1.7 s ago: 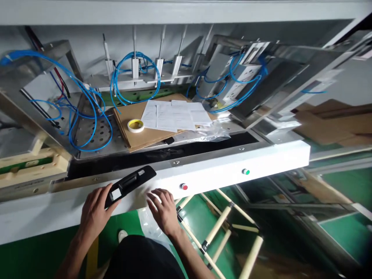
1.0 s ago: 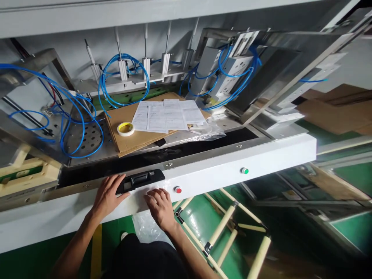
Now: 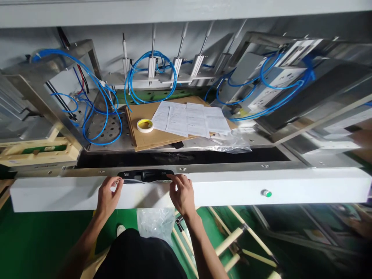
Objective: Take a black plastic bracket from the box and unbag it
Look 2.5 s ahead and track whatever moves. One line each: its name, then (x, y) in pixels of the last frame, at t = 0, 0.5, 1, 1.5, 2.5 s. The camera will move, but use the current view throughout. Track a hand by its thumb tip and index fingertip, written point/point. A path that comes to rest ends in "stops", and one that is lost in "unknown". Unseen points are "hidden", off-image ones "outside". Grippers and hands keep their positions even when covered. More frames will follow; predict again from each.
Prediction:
black plastic bracket: (146, 176) (142, 177) (153, 179) (150, 182) (149, 176)
clear plastic film: (145, 181) (143, 177) (156, 179) (154, 181) (153, 173)
left hand: (121, 180)/(121, 181) (120, 176)/(118, 175) (136, 187)/(137, 175) (134, 189)/(137, 181) (136, 182)/(135, 179)
right hand: (173, 181)/(166, 173) (167, 175)/(163, 166) (141, 176)/(139, 172) (144, 188)/(136, 179) (152, 189)/(150, 187)

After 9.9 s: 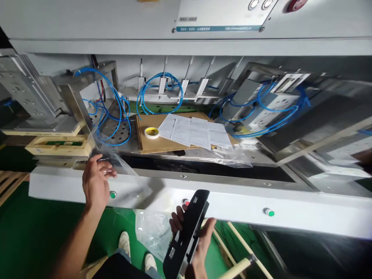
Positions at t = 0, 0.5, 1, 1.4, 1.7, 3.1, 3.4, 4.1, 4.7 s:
black plastic bracket: (187, 234) (160, 213) (174, 193) (177, 189) (180, 188) (100, 181) (58, 146) (59, 141) (59, 137)
clear plastic bag: (121, 174) (120, 161) (120, 161) hidden hidden hidden hidden hidden hidden
left hand: (98, 156)/(102, 157) (105, 191)/(108, 190) (129, 194)/(130, 190) (116, 202)/(110, 203) (122, 194)/(120, 186) (87, 198)/(89, 181) (44, 181)/(29, 173) (76, 205)/(80, 195) (73, 200)/(77, 198)
right hand: (211, 212)/(186, 209) (165, 194)/(157, 196) (168, 174)/(163, 176) (173, 171)/(166, 174) (175, 172)/(167, 173) (97, 195)/(87, 176) (68, 154)/(69, 141) unknown

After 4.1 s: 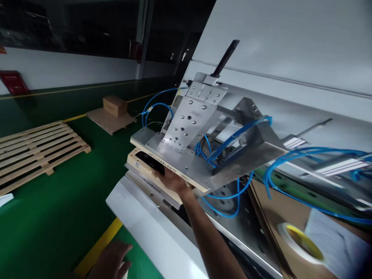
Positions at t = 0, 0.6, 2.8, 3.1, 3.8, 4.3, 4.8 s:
black plastic bracket: (157, 183) (156, 173) hidden hidden hidden hidden hidden
left hand: (124, 258)/(132, 246) (129, 259)/(131, 254) outside outside unknown

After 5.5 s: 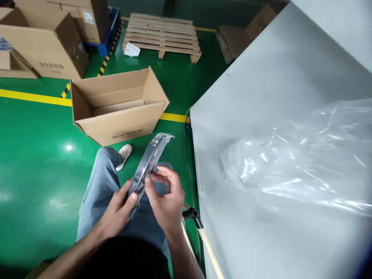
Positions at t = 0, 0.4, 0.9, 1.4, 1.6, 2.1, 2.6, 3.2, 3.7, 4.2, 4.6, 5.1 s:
black plastic bracket: (143, 172) (147, 172) (149, 172) (125, 165) (134, 160) (130, 156) (127, 168) (142, 191) (145, 194) (133, 204) (129, 207) (142, 194)
clear plastic bag: (146, 166) (150, 167) (152, 168) (128, 163) (137, 157) (134, 157) (131, 166) (151, 188) (153, 196) (142, 207) (140, 211) (152, 191)
left hand: (136, 191)/(141, 183) (141, 194)/(142, 178) (142, 195)/(142, 178) (119, 174)/(123, 170) (130, 181)/(132, 172) (124, 168)/(131, 173) (127, 169)/(130, 173) (136, 193)/(136, 198) (135, 201)/(133, 197) (127, 199)/(130, 202) (126, 197)/(127, 211) (134, 196)/(136, 189)
right hand: (149, 178)/(155, 167) (150, 181)/(150, 180) (151, 183)/(148, 184) (164, 175)/(166, 175) (136, 181)/(140, 180) (136, 185)/(142, 176) (144, 200)/(142, 192) (175, 165)/(173, 169) (178, 166)/(180, 164) (185, 169)/(187, 163) (194, 169)/(194, 164) (169, 173)/(161, 166)

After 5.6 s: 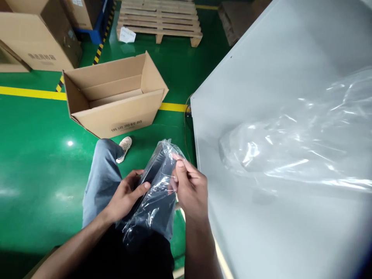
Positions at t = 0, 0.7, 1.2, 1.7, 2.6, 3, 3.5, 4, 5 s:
black plastic bracket: (146, 184) (143, 188) (143, 188) (143, 176) (137, 172) (124, 173) (119, 165) (123, 168) (123, 152)
clear plastic bag: (151, 194) (143, 197) (139, 197) (147, 179) (149, 170) (137, 165) (131, 157) (136, 163) (122, 149)
left hand: (149, 181)/(148, 174) (141, 189)/(140, 172) (141, 173)/(136, 184) (116, 155)/(126, 163) (134, 162)/(130, 166) (119, 150)/(119, 153) (110, 143)/(110, 146) (112, 144)/(112, 147) (108, 141)/(107, 146)
right hand: (177, 158)/(167, 153) (173, 163)/(156, 160) (161, 170)/(146, 164) (174, 160)/(157, 161) (189, 166)/(180, 144) (153, 189)/(150, 188) (159, 187)/(157, 174) (178, 178)/(176, 173) (140, 182)/(141, 178)

